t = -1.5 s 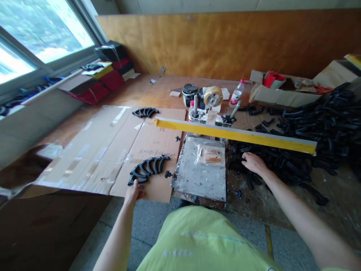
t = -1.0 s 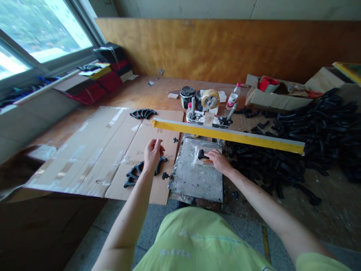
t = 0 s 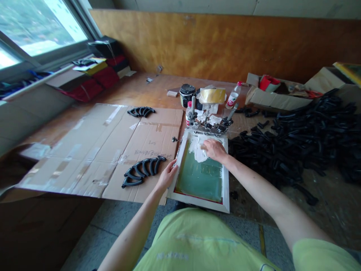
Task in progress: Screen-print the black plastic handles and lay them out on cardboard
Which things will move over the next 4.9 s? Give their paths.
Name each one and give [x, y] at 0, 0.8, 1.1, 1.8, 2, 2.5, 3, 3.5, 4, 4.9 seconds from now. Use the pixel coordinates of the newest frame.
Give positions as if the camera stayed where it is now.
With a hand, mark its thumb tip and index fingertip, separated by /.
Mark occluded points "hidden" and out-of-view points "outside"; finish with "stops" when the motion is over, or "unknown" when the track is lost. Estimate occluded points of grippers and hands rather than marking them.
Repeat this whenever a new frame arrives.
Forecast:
yellow-edged screen printing frame: [201, 171] [202, 171] [210, 155] [223, 125] stops
small ink-covered wooden squeegee: [203, 146] [207, 131] [208, 123] stops
black plastic handle: [130, 182] [130, 182] [130, 182] [130, 182] [130, 182] [130, 182] [123, 182] [118, 171] [119, 163] [131, 123]
black plastic handle: hidden hidden [207, 157] [157, 183] [130, 197] [125, 191] [119, 190] [111, 177] [112, 168] [126, 124]
black plastic handle: [133, 175] [133, 175] [133, 175] [133, 175] [133, 175] [133, 175] [130, 175] [126, 169] [127, 160] [136, 122]
black plastic handle: [139, 171] [139, 171] [139, 171] [139, 171] [139, 171] [139, 171] [138, 168] [134, 167] [135, 159] [140, 122]
black plastic handle: [145, 167] [145, 167] [145, 167] [145, 167] [145, 167] [136, 167] [140, 164] [138, 164] [140, 158] [145, 123]
black plastic handle: [152, 166] [152, 166] [152, 166] [152, 166] [152, 166] [141, 162] [148, 161] stops
right hand: [207, 149]/[204, 149] [208, 134]/[207, 122] [231, 137]/[230, 136] [160, 185]/[155, 182] [145, 177]/[144, 174] [134, 175]/[141, 170] [136, 173]/[141, 170] [135, 174]/[135, 168] [132, 165]/[135, 162] [142, 135]/[142, 134]

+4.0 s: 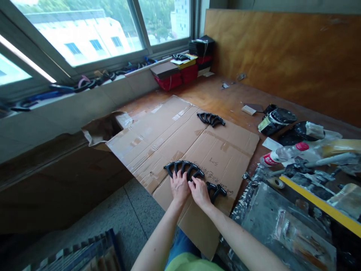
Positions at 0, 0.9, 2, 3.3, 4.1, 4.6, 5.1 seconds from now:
yellow-edged screen printing frame: [330, 203] [330, 203] [330, 203] [286, 244] [271, 240] [281, 251] outside
small ink-covered wooden squeegee: [347, 197] [347, 197] [347, 197] [347, 197] outside outside hidden
black plastic handle: [176, 167] [198, 127] stops
black plastic handle: [169, 169] [193, 127] stops
black plastic handle: [183, 167] [203, 128] stops
black plastic handle: [191, 170] [207, 131] stops
black plastic handle: [198, 174] [211, 133] stops
black plastic handle: [210, 189] [210, 189] [210, 192] [262, 247] stops
left hand: [188, 181]/[187, 172] [206, 147]/[203, 136] [208, 196]/[202, 192] [319, 256]/[302, 242] [265, 238]/[255, 217] [269, 241]/[257, 218] outside/[348, 237]
right hand: [191, 181]/[192, 176] [214, 154]/[212, 150] outside outside [330, 264]/[316, 255] outside/[316, 259] outside

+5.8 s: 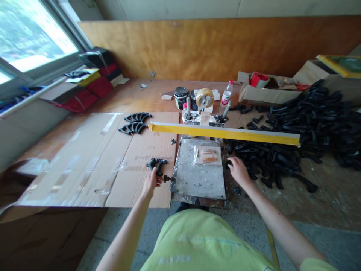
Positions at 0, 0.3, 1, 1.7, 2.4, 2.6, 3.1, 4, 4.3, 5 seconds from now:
yellow-edged screen printing frame: [219, 133] [219, 133] [206, 163] [202, 168] [209, 158] [221, 128] [207, 133] [217, 131] [207, 163] [202, 167]
small ink-covered wooden squeegee: [205, 118] [205, 118] [205, 118] [200, 155] [203, 121] [203, 121] [203, 121] [203, 121] [203, 121] [202, 155]
black plastic handle: [229, 163] [232, 161] hidden hidden hidden [206, 154] [170, 174] [141, 174] stops
right hand: [227, 167]/[223, 163] [234, 164]/[231, 160] unknown

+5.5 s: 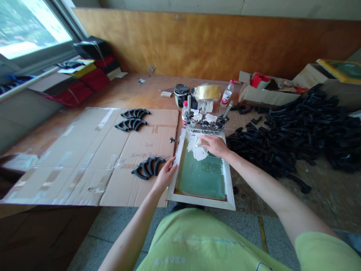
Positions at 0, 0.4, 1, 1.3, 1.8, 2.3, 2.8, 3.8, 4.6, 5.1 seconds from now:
yellow-edged screen printing frame: [201, 168] [213, 148] [218, 134] [218, 134] [218, 134] [208, 165] [201, 167] [207, 160] [228, 122] [228, 122]
small ink-covered wooden squeegee: [200, 142] [209, 122] [209, 122] [209, 122] [209, 122] [209, 122] [202, 144] [206, 122] stops
black plastic handle: hidden hidden [179, 172] [132, 183] [133, 180] stops
black plastic handle: hidden hidden hidden [249, 170] [205, 155] hidden hidden hidden [162, 184] [130, 191]
left hand: [178, 164]/[176, 158] [166, 133]/[176, 133] [178, 173]/[184, 178] [138, 182]/[142, 188] [159, 147]/[162, 149] [169, 148]/[178, 150] [177, 167]/[176, 161] [168, 147]/[176, 148] [155, 182]/[162, 186] [130, 188]/[137, 194]
right hand: [203, 147]/[198, 140] [229, 130]/[228, 130] [202, 176]/[198, 175] [250, 172]/[250, 167] [207, 158]/[204, 155] unknown

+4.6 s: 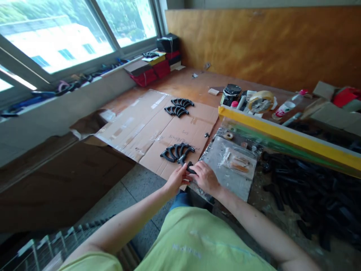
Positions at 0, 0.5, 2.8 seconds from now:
black plastic handle: [172, 153] [172, 153] [170, 142]
black plastic handle: [167, 157] [167, 157] [165, 140]
black plastic handle: [191, 169] [159, 162] [159, 137]
left hand: [187, 164]/[189, 171] [162, 161]/[165, 168] [169, 147]/[168, 145]
right hand: [191, 174]/[190, 170] [175, 154]/[179, 151] [171, 152]/[173, 150]

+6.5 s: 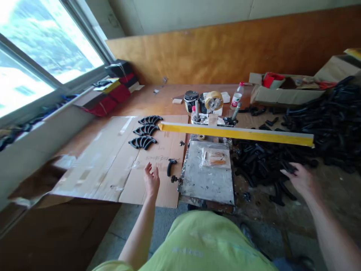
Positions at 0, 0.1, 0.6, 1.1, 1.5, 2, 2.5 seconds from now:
yellow-edged screen printing frame: [230, 134] [230, 134] [230, 134] [226, 133] [212, 170] stops
small ink-covered wooden squeegee: [213, 120] [213, 120] [213, 120] [213, 120] [213, 120] [215, 141] [211, 155]
black plastic handle: [289, 168] [283, 163] [212, 157] [212, 156] hidden hidden hidden
left hand: [157, 167]/[151, 164] [157, 168]/[154, 164] [171, 169]/[169, 170] [171, 132]/[177, 133] [182, 158]/[185, 156] [186, 167]/[185, 162] [186, 167]/[186, 162]
right hand: [281, 167]/[286, 164] [275, 164]/[280, 161] [215, 160]/[212, 158] [210, 162]/[208, 154] [239, 141]/[239, 135] [214, 142]/[214, 142] [214, 157]/[211, 159]

